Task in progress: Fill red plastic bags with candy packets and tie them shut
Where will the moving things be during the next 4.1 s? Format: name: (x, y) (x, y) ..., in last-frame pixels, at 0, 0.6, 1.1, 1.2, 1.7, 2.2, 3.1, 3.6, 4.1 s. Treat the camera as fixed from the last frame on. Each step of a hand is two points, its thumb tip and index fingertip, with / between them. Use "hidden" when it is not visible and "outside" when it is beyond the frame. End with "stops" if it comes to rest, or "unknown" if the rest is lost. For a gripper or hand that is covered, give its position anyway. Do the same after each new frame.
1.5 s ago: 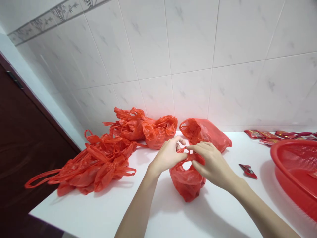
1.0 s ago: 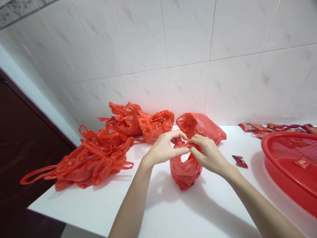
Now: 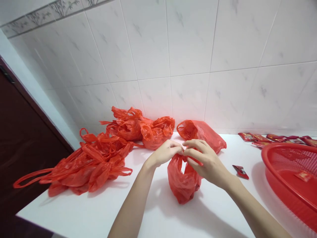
small knotted red plastic bag: (184, 181) (185, 179) (181, 167) (181, 166) (185, 165) (200, 180) (188, 176) (102, 154) (111, 161)
left hand: (182, 151)/(181, 158) (179, 146)/(183, 146) (175, 147)/(174, 143) (176, 147)/(174, 143) (180, 141)/(179, 138) (198, 151)/(193, 146) (185, 136)/(179, 133) (91, 103)/(81, 103) (107, 144)/(106, 143)
right hand: (192, 154)/(183, 156) (192, 161)/(190, 165) (201, 177)/(203, 181) (202, 179)/(205, 184) (198, 149)/(200, 149) (191, 151)/(193, 138) (178, 162)/(185, 167) (193, 154)/(187, 145) (192, 177)/(185, 166)

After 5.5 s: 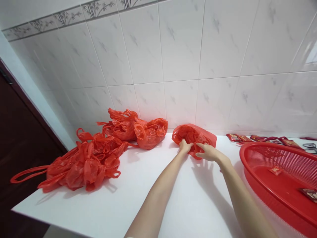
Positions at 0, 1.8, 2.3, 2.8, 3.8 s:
open red plastic bag: hidden hidden (161, 158) (168, 174) (172, 175)
right hand: (197, 153)/(195, 146) (190, 146)/(189, 139) (181, 140)/(179, 143) (181, 178)/(178, 170) (200, 163)/(196, 158)

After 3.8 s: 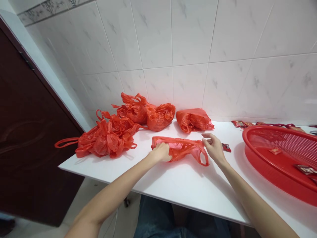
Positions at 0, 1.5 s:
open red plastic bag: (179, 148) (177, 157)
left hand: (171, 151)/(165, 150) (161, 158)/(163, 158)
right hand: (204, 139)/(201, 136) (195, 166)/(191, 157)

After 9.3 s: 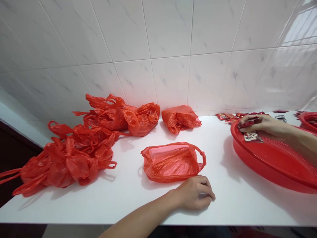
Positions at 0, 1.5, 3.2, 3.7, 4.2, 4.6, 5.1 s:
bunch of candy packets: (250, 130) (167, 167) (167, 167) (167, 167) (167, 167) (167, 167) (175, 160)
red plastic colander basket: (277, 155) (277, 155) hidden hidden (266, 144) stops
left hand: (210, 200)/(216, 202) (210, 200)/(214, 203) (210, 201)/(214, 203) (210, 201)/(214, 203) (177, 172)/(183, 173) (164, 171)/(169, 154) (176, 156)/(179, 152)

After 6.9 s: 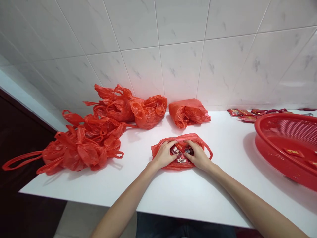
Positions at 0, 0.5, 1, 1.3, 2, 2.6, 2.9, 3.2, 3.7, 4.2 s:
open red plastic bag: (180, 153) (180, 153) (180, 153) (180, 153) (181, 148) (192, 135) (185, 141) (192, 144) (185, 132) (187, 137)
bunch of candy packets: (181, 153) (180, 153) (181, 153) (180, 152) (181, 152) (193, 158) hidden hidden hidden (194, 160)
left hand: (176, 154)/(179, 143) (180, 152)/(180, 144) (179, 147)/(180, 145) (173, 146)/(176, 143) (156, 145)/(157, 136) (154, 93)/(152, 86) (193, 86)/(189, 72) (202, 88)/(198, 71) (184, 85)/(184, 68) (150, 94)/(147, 88)
right hand: (185, 153)/(181, 144) (181, 154)/(180, 147) (184, 149)/(185, 147) (186, 151)/(184, 145) (202, 140)/(204, 129) (229, 87)/(227, 80) (217, 70)/(208, 72) (198, 71)/(188, 72) (191, 110)/(187, 115) (204, 103)/(200, 115)

